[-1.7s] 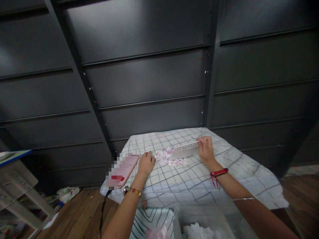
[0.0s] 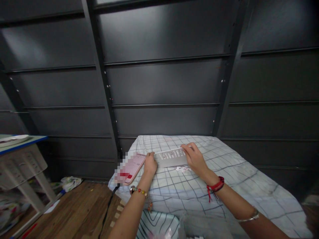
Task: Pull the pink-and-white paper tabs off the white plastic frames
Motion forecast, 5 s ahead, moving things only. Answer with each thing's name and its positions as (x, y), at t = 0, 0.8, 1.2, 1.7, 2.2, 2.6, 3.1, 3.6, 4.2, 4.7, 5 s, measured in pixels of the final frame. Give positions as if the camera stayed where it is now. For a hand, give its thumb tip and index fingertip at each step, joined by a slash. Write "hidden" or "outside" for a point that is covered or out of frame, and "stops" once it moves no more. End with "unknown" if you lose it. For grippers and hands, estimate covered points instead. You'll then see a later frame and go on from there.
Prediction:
white slotted plastic frame: (171, 158) (179, 166) (179, 171) (178, 173) (198, 162) (205, 155) (216, 166) (212, 168) (213, 168) (216, 168) (217, 168)
left hand: (151, 161)/(155, 154) (154, 167)/(160, 162) (151, 172)/(158, 165) (151, 173)/(159, 166) (167, 169)/(163, 160) (166, 170)/(164, 162) stops
right hand: (184, 150)/(179, 147) (194, 161)/(189, 157) (195, 167)/(190, 163) (195, 165)/(190, 161) (214, 156)/(210, 153) (222, 151)/(217, 148) (233, 163)/(229, 161) (232, 165)/(227, 162) (232, 165)/(228, 162) (236, 164)/(231, 161) (237, 165)/(233, 162)

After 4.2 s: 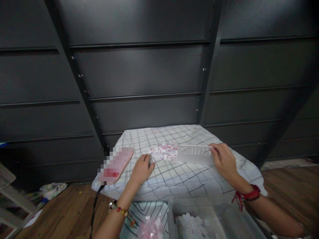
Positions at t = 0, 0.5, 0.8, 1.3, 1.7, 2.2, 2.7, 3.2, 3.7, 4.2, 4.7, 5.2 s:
white slotted plastic frame: (195, 155) (198, 154) (199, 154) (195, 155) (192, 154) (197, 160) (191, 163) (173, 177) (189, 158) (189, 152) (190, 155) (194, 156)
left hand: (153, 162)/(152, 156) (153, 163)/(152, 156) (153, 162)/(151, 156) (153, 162)/(151, 156) (153, 162)/(151, 155) (153, 162)/(152, 156) (150, 160)/(150, 154) (142, 164)/(143, 157) (144, 163)/(144, 157) (156, 158)/(153, 151) (155, 159)/(152, 153) (154, 159)/(153, 154)
right hand: (211, 149)/(208, 147) (214, 149)/(210, 146) (215, 149)/(212, 146) (211, 149)/(207, 146) (208, 148)/(204, 146) (216, 157)/(211, 154) (210, 161)/(204, 157) (193, 177)/(188, 172) (209, 155)/(205, 151) (204, 146)/(201, 144) (207, 149)/(203, 147) (211, 149)/(207, 147)

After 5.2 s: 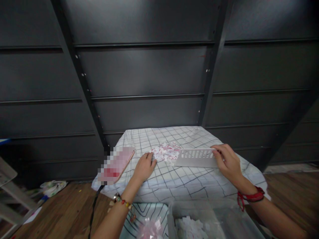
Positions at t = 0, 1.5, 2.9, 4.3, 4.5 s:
white slotted plastic frame: (196, 157) (191, 155) (189, 160) (188, 156) (187, 158)
left hand: (155, 159)/(154, 154) (155, 160)/(154, 154) (160, 166)/(165, 161) (154, 162)/(159, 159) (154, 162)/(159, 159)
right hand: (214, 151)/(210, 149) (208, 148)/(204, 146) (207, 153)/(202, 150) (205, 151)/(200, 148) (203, 152)/(198, 150)

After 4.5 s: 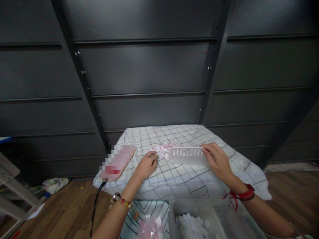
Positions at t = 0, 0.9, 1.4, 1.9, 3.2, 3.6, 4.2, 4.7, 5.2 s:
white slotted plastic frame: (187, 156) (189, 159) (175, 171) (180, 157) (184, 144) (180, 150) (183, 150) stops
left hand: (155, 160)/(159, 158) (152, 159)/(157, 156) (143, 164)/(148, 158) (142, 164)/(148, 158) (151, 148)/(151, 142) (151, 149)/(152, 143) stops
right hand: (204, 150)/(199, 149) (208, 157)/(203, 154) (193, 170)/(187, 168) (197, 152)/(192, 150) (199, 137)/(197, 133) (196, 141)/(194, 136) (197, 141)/(196, 136) stops

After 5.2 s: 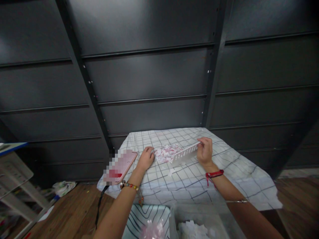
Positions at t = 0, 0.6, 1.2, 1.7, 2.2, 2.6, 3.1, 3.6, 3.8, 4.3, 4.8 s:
white slotted plastic frame: (184, 155) (185, 155) (184, 158) (189, 160) (190, 162) (180, 154) (179, 154) (176, 156) (175, 155) (177, 156) (177, 156)
left hand: (152, 154)/(155, 149) (151, 154)/(155, 150) (152, 154)/(157, 150) (160, 161)/(165, 154) (161, 162)/(166, 156) (159, 159)/(164, 154) (159, 162)/(164, 155) (158, 160)/(163, 155) stops
right hand: (199, 145)/(196, 140) (198, 145)/(195, 140) (196, 145)/(193, 141) (204, 147)/(200, 143) (205, 148)/(202, 144) (195, 143)/(192, 139) (193, 143)/(190, 139) (189, 144)/(186, 140) (189, 143)/(186, 139) (190, 145)/(187, 141) (191, 145)/(188, 141)

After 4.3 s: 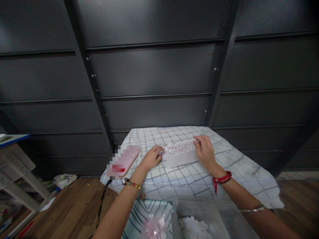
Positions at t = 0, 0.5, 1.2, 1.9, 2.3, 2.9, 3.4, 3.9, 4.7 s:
white slotted plastic frame: (181, 153) (182, 153) (185, 151) (186, 151) (185, 153) (187, 151) (187, 152) (195, 155) (194, 149)
left hand: (160, 156)/(166, 151) (160, 156)/(166, 152) (160, 156)/(166, 152) (160, 156)/(165, 153) (160, 155)/(166, 153) (160, 156)/(165, 154) (160, 156)/(166, 153) (169, 168)/(173, 159) (165, 157)/(169, 153)
right hand: (195, 142)/(192, 138) (197, 143)/(193, 138) (200, 142)/(197, 137) (201, 141)/(198, 137) (199, 143)/(196, 138) (201, 141)/(198, 137) (203, 141)/(199, 137) (210, 144)/(207, 141) (211, 141)/(209, 137)

